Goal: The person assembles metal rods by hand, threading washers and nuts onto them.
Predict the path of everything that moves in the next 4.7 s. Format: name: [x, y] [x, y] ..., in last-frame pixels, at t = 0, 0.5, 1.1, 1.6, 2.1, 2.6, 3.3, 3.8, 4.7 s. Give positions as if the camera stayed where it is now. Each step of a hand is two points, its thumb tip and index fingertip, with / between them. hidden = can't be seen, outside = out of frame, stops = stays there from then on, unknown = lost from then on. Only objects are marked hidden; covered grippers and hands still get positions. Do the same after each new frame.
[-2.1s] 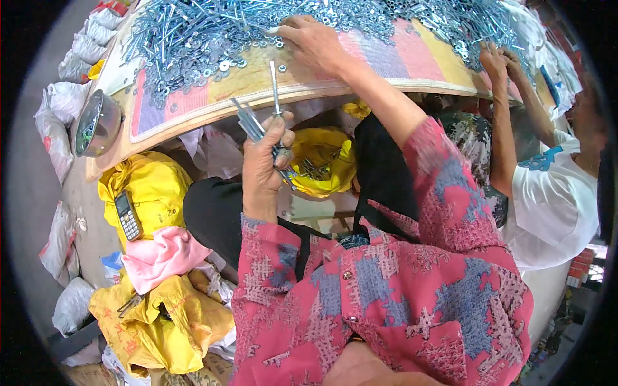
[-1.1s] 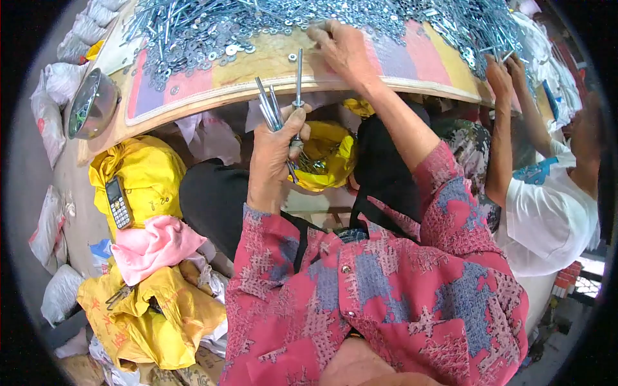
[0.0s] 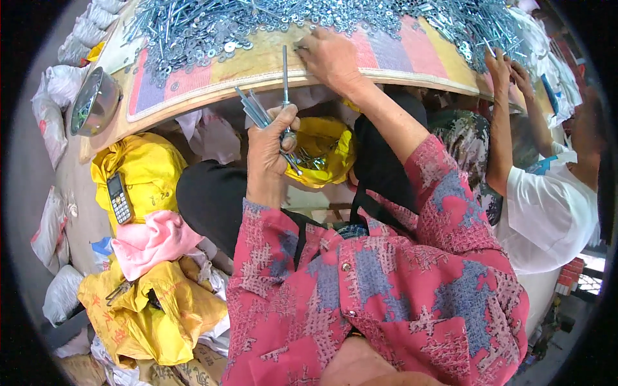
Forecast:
bunch of long metal bolts: [266, 125] [271, 128] [262, 121] [259, 118] [243, 117] [278, 131] [322, 138] [322, 129] [319, 126]
long threaded metal bolt: [286, 79] [298, 82] [282, 71] [272, 65] [263, 73] [310, 114] [342, 131] [349, 102] [342, 90]
left hand: [292, 108]/[290, 112] [299, 113]/[297, 117] [294, 107]/[292, 108] [283, 99]/[282, 96] [274, 105]/[275, 101] [296, 133]/[292, 137] [336, 130]/[347, 131] [335, 119]/[341, 134] [341, 116]/[346, 127]
right hand: [294, 52]/[302, 46] [305, 47]/[307, 47] [296, 77]/[299, 76] [289, 98]/[284, 81] [275, 137]/[267, 124] [333, 109]/[331, 101] [353, 96]/[350, 100] [379, 10]/[379, 11] [379, 28]/[368, 25]

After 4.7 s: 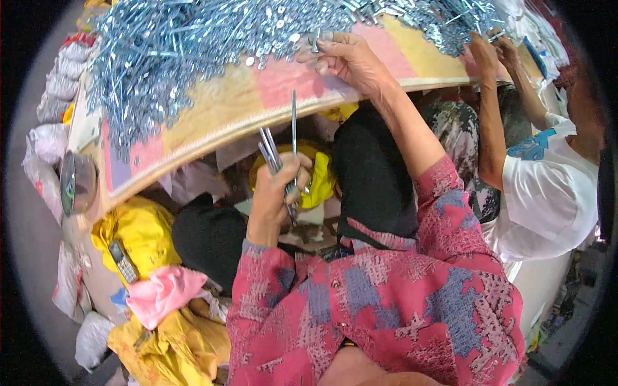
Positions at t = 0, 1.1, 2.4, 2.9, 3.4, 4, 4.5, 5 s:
bunch of long metal bolts: [277, 172] [210, 210] [252, 171] [242, 173] [244, 174] [240, 173] [214, 183] [227, 182]
long threaded metal bolt: [294, 125] [198, 159] [270, 137] [254, 128] [257, 131] [247, 126] [212, 134] [236, 134]
small flat metal washer: hidden hidden [265, 91] [258, 151] [261, 153] [255, 149] [226, 160] [244, 163]
small metal nut: [315, 47] [206, 178] hidden hidden hidden hidden hidden hidden
left hand: [296, 157]/[306, 165] [197, 190]/[215, 171] [275, 164]/[283, 158] [262, 157]/[270, 153] [267, 160]/[273, 155] [259, 156]/[267, 151] [231, 164]/[233, 165] [250, 166]/[252, 167]
right hand: [321, 40]/[310, 39] [196, 143]/[200, 137] [269, 88]/[266, 96] [257, 74]/[263, 65] [249, 79]/[261, 85] [239, 82]/[241, 89] [222, 73]/[234, 64] [232, 92]/[247, 94]

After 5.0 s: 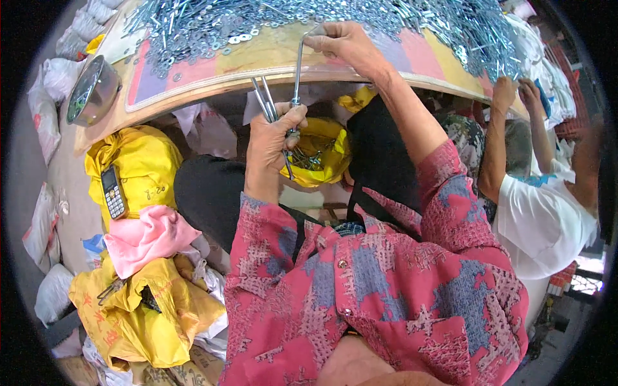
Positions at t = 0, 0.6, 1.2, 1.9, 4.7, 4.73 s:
bunch of long metal bolts: [272, 118] [280, 116] [270, 109] [267, 113] [287, 140] [286, 141]
long threaded metal bolt: [297, 75] [312, 79] [287, 58] [285, 67] hidden hidden
left hand: [301, 107]/[300, 111] [310, 111]/[306, 115] [300, 93]/[296, 95] [295, 100]/[293, 98] [285, 104]/[298, 109] [285, 105]/[298, 109]
right hand: [308, 40]/[315, 48] [325, 39]/[333, 47] [323, 63]/[323, 55] [297, 111]/[293, 94] [298, 110]/[296, 113] [298, 109]/[296, 114]

